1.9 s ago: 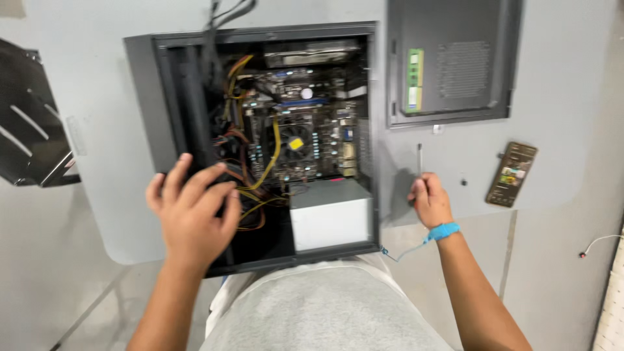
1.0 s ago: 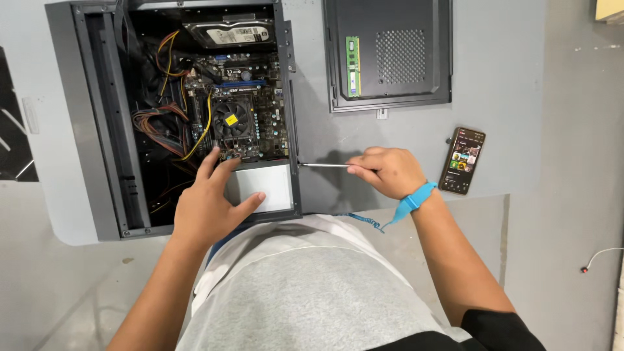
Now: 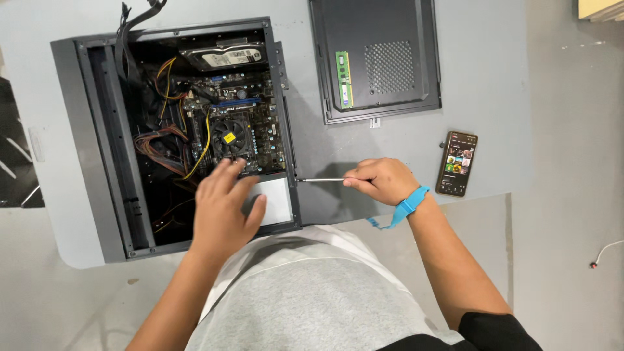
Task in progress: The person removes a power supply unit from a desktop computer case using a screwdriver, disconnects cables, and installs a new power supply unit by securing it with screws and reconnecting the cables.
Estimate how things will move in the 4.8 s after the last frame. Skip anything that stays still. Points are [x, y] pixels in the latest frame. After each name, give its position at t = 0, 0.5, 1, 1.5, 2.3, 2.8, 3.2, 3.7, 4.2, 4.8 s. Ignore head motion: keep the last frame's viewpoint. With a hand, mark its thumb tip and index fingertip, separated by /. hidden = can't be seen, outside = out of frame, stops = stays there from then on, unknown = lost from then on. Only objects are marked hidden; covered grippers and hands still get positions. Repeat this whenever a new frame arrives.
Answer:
orange and black screwdriver: [349, 180] [351, 179] [352, 180] [355, 162] [366, 165] [361, 162] [360, 172] [361, 167] [362, 166] [362, 178]
left hand: [262, 199]/[257, 181] [291, 182]/[283, 179] [293, 180]/[281, 181] [293, 179]/[281, 183] [310, 177]/[313, 174] [332, 176]/[326, 167] [288, 173]/[274, 185] stops
right hand: [347, 181]/[341, 180] [345, 181]/[341, 179] [345, 181]/[342, 180] [343, 166]/[347, 164] [345, 165]/[349, 162] [418, 142]/[405, 160] [395, 150]/[405, 177] [391, 163]/[397, 145] [389, 170]/[400, 150] [375, 160]/[379, 178]

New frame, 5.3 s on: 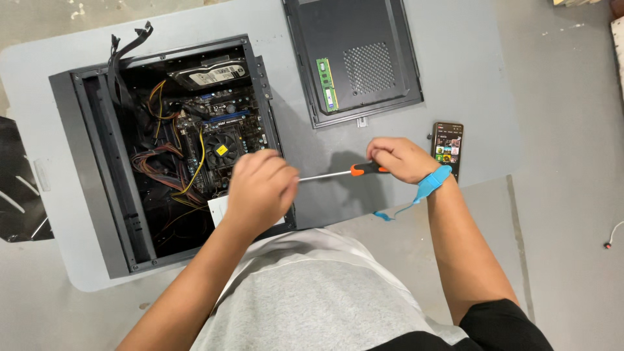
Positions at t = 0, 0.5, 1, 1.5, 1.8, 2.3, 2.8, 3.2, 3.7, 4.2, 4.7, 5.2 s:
orange and black screwdriver: [350, 172] [349, 172] [351, 175] [350, 179] [368, 173] [364, 177] [358, 174] [353, 175] [354, 173] [353, 173] [347, 180] [347, 180]
left hand: [296, 177]/[295, 177] [303, 183]/[294, 180] [289, 185]/[287, 184] [290, 184]/[290, 187] [292, 179]/[292, 180] [290, 173]/[294, 178] [256, 164]/[248, 175] [233, 192]/[227, 190] [244, 202]/[237, 193] [269, 176]/[265, 176] [282, 177]/[270, 188] [283, 176]/[267, 190]
right hand: [376, 153]/[371, 160] [385, 132]/[371, 150] [391, 145]/[389, 137] [372, 161]/[371, 175] [392, 158]/[389, 167] [390, 169]/[391, 179] [383, 163]/[389, 171] [305, 178]/[304, 181] [346, 173]/[346, 161] [356, 182]/[355, 169] [350, 186]/[349, 174] [351, 185]/[349, 174]

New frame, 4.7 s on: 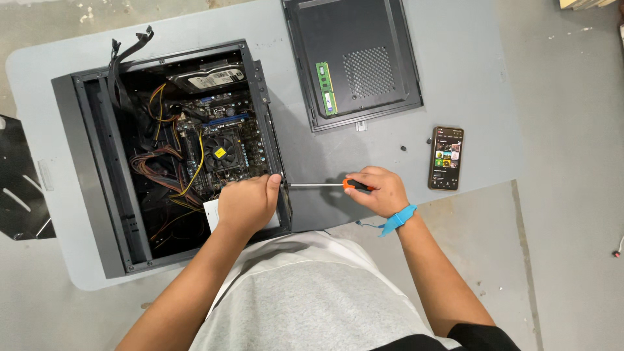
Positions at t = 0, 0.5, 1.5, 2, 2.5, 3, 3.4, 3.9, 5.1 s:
orange and black screwdriver: [343, 184] [343, 184] [348, 180] [345, 184] [346, 185] [345, 168] [345, 175] stops
left hand: [279, 180]/[267, 191] [280, 179]/[264, 192] [276, 175]/[266, 192] [276, 176]/[265, 193] [276, 179]/[265, 192] [292, 185]/[288, 184] [292, 190]/[283, 186] [284, 184]/[280, 183] [289, 192]/[287, 185]
right hand: [347, 190]/[346, 178] [348, 189]/[346, 178] [360, 180]/[358, 181] [358, 185]/[353, 186] [372, 185]/[367, 189] [381, 141]/[375, 135] [380, 162]/[379, 163] [377, 158]/[373, 165] [379, 151]/[383, 172]

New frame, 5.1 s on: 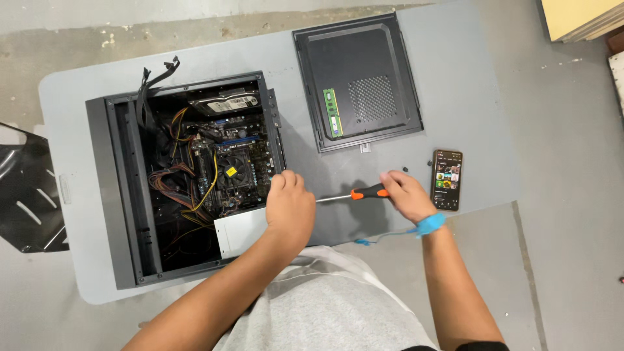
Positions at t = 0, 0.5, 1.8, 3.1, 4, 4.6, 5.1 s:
orange and black screwdriver: [350, 196] [349, 199] [339, 193] [324, 175] [309, 174] [307, 174] [317, 172]
left hand: [296, 211]/[295, 204] [295, 207]/[296, 203] [296, 210]/[296, 205] [279, 202]/[268, 199] [242, 228]/[239, 213] [239, 238]/[221, 228] [228, 230]/[215, 203]
right hand: [382, 173]/[385, 193] [379, 181]/[377, 195] [374, 183]/[370, 181] [346, 151]/[348, 151] [298, 163]/[299, 155] [247, 231]/[266, 209] [284, 175]/[282, 175]

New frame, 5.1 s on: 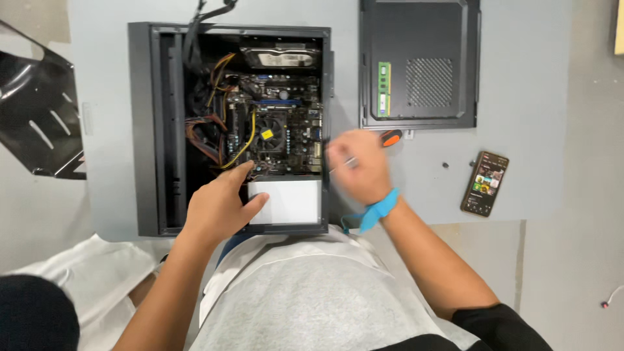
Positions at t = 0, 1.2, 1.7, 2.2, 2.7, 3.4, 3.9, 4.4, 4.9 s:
orange and black screwdriver: [366, 151] [371, 211] [367, 210] [365, 210] [365, 209] [368, 216] [364, 206] [363, 214] [361, 216]
left hand: [262, 195]/[250, 163] [328, 193]/[304, 185] stops
right hand: [332, 148]/[329, 148] [369, 213]/[373, 204] [366, 211]/[367, 204] [365, 211]/[367, 205] [366, 211]/[367, 205] [371, 220]/[369, 217] [363, 209]/[369, 204] [366, 217]/[368, 215] [365, 222]/[363, 220]

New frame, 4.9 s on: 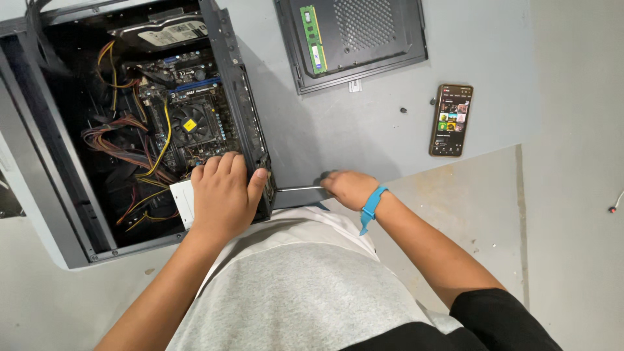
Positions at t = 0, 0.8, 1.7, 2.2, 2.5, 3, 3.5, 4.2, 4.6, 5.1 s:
orange and black screwdriver: [326, 186] [325, 188] [329, 185] [328, 186] [326, 181] [321, 178] [323, 173] [312, 148] stops
right hand: [329, 192]/[328, 190] [330, 194]/[317, 187] [348, 192]/[331, 179] [329, 191]/[331, 183] [343, 186]/[330, 180] [327, 181]/[325, 175] [326, 171]/[326, 170] [278, 189]/[280, 199] [278, 191]/[278, 191] [280, 191]/[279, 191]

